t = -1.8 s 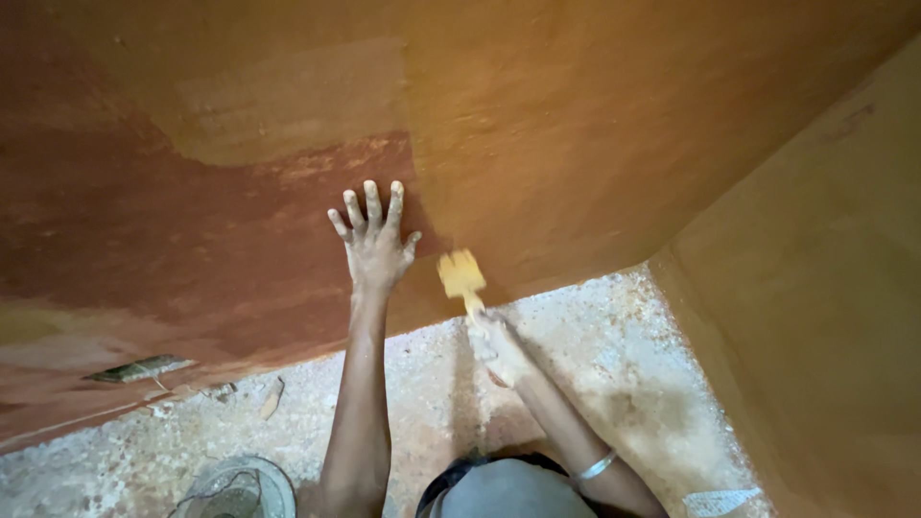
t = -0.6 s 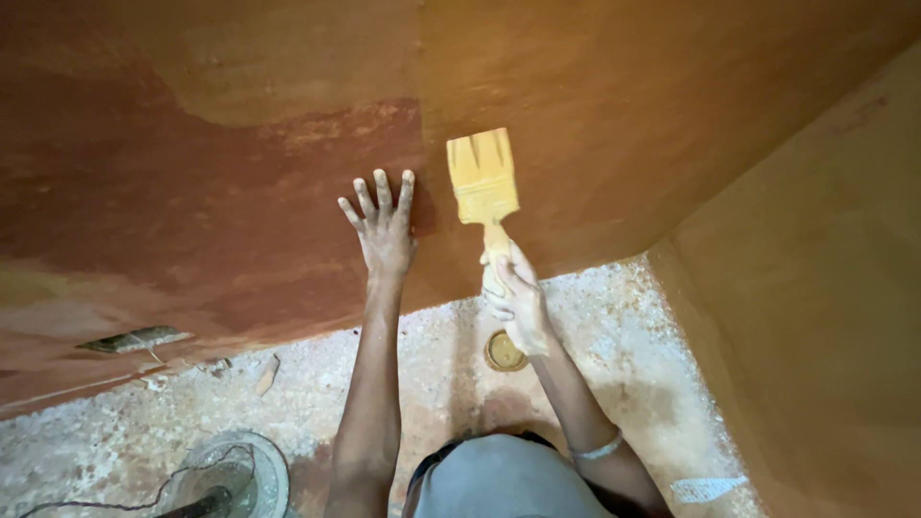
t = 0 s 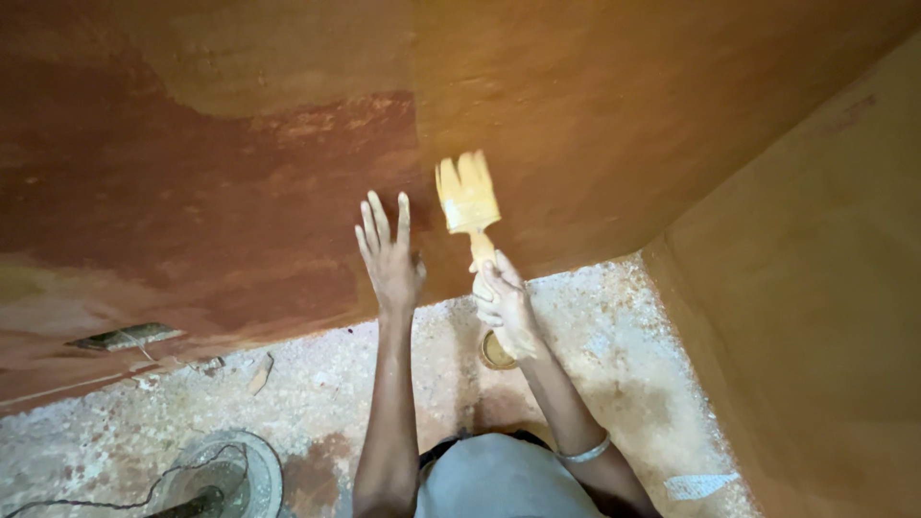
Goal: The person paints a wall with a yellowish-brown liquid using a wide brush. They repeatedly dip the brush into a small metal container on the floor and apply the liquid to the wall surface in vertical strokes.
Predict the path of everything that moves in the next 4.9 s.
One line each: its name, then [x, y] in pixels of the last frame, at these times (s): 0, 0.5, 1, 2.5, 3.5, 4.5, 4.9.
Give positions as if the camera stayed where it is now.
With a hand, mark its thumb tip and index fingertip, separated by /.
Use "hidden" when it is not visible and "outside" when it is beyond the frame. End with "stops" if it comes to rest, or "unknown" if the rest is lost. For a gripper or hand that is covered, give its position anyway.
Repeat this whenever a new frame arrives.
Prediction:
wide paint brush: [473, 216] [465, 268] [463, 246] [478, 239] [457, 267] [470, 210] [459, 292]
left hand: [414, 256]/[404, 195] [422, 269]/[413, 207] [425, 272]/[412, 209] [426, 255]/[411, 219] [423, 274]/[408, 213] [411, 280]/[409, 216] [418, 276]/[412, 214]
right hand: [489, 267]/[479, 272] [472, 292]/[466, 300] [475, 283]/[471, 291] [494, 275]/[484, 284] [468, 292]/[462, 303] [490, 263]/[474, 269] [463, 304]/[457, 313]

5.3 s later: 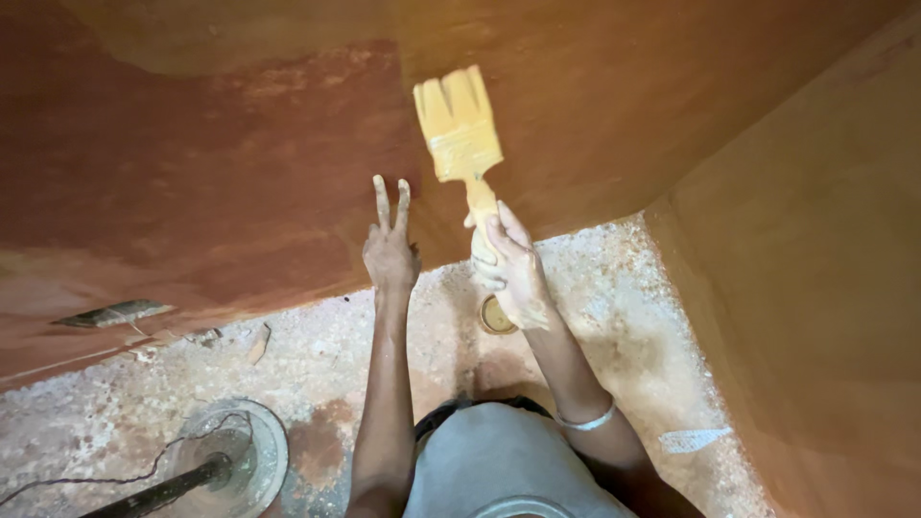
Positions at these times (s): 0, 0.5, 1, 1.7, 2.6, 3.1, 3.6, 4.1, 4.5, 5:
wide paint brush: [469, 158] [456, 237] [472, 205] [476, 183] [470, 234] [511, 166] [455, 235] [454, 225] [463, 206] [475, 258]
left hand: [407, 250]/[403, 182] [409, 248]/[405, 180] [423, 245]/[414, 186] [429, 244]/[407, 192] [430, 247]/[410, 196] [429, 243]/[409, 194] [422, 246]/[403, 196] [421, 245]/[405, 199] [421, 248]/[405, 203] [429, 246]/[412, 201]
right hand: [495, 222]/[477, 227] [466, 260]/[463, 268] [487, 248]/[477, 254] [499, 234]/[485, 239] [485, 261]/[476, 272] [532, 226]/[511, 229] [467, 259]/[467, 269] [472, 259]/[466, 267] [485, 250]/[473, 255] [482, 274]/[475, 282]

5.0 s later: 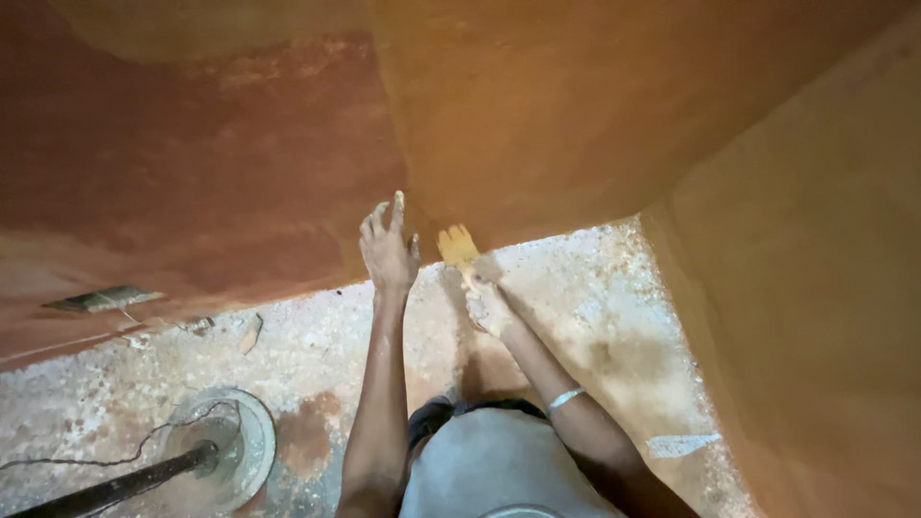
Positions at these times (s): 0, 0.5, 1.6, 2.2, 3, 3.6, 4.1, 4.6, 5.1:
wide paint brush: [462, 255] [468, 195] [450, 246] [448, 251] [463, 256] [457, 213] [475, 163] [485, 286] [489, 307]
left hand: [415, 241]/[399, 196] [414, 241]/[398, 196] [413, 243]/[397, 198] [412, 244]/[394, 200] [418, 239]/[401, 194] [416, 234]/[400, 188] [409, 231]/[396, 179] [414, 281]/[412, 278] [462, 332]/[455, 332]
right hand: [469, 272]/[461, 279] [485, 239]/[474, 244] [457, 266]/[453, 276] [454, 268]/[451, 281] [469, 271]/[464, 283] [470, 252]/[463, 262] [498, 228]/[481, 229] [502, 305]/[506, 296] [497, 315]/[497, 312]

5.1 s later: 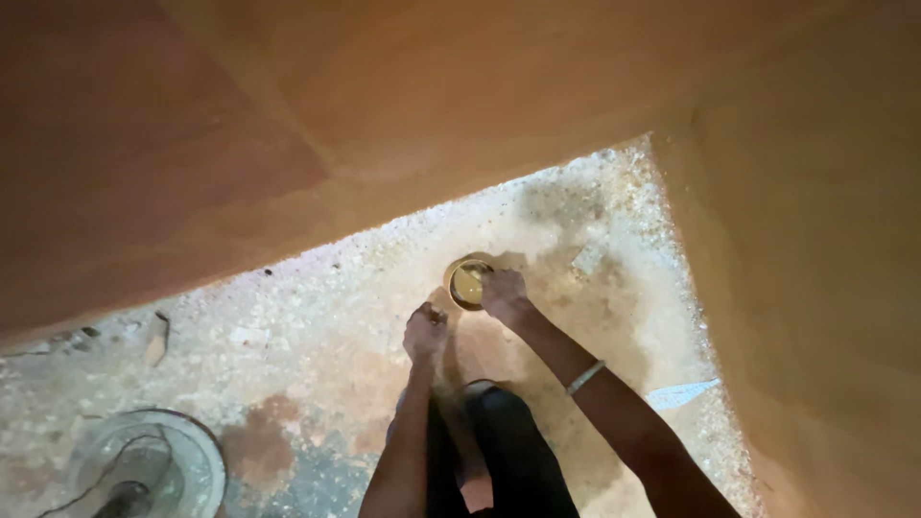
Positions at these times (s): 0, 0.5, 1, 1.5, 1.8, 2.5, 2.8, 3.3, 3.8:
wide paint brush: [478, 279] [473, 289] [498, 308] [517, 320] [511, 316] [504, 321] [511, 322] [496, 310] [505, 325]
right hand: [488, 290]/[487, 285] [486, 295]/[485, 291] [519, 313]/[512, 309] [552, 328]/[541, 320] [542, 330]/[531, 315] [549, 356]/[525, 327] [551, 360]/[532, 327] [523, 340]/[518, 312] [545, 358]/[531, 330]

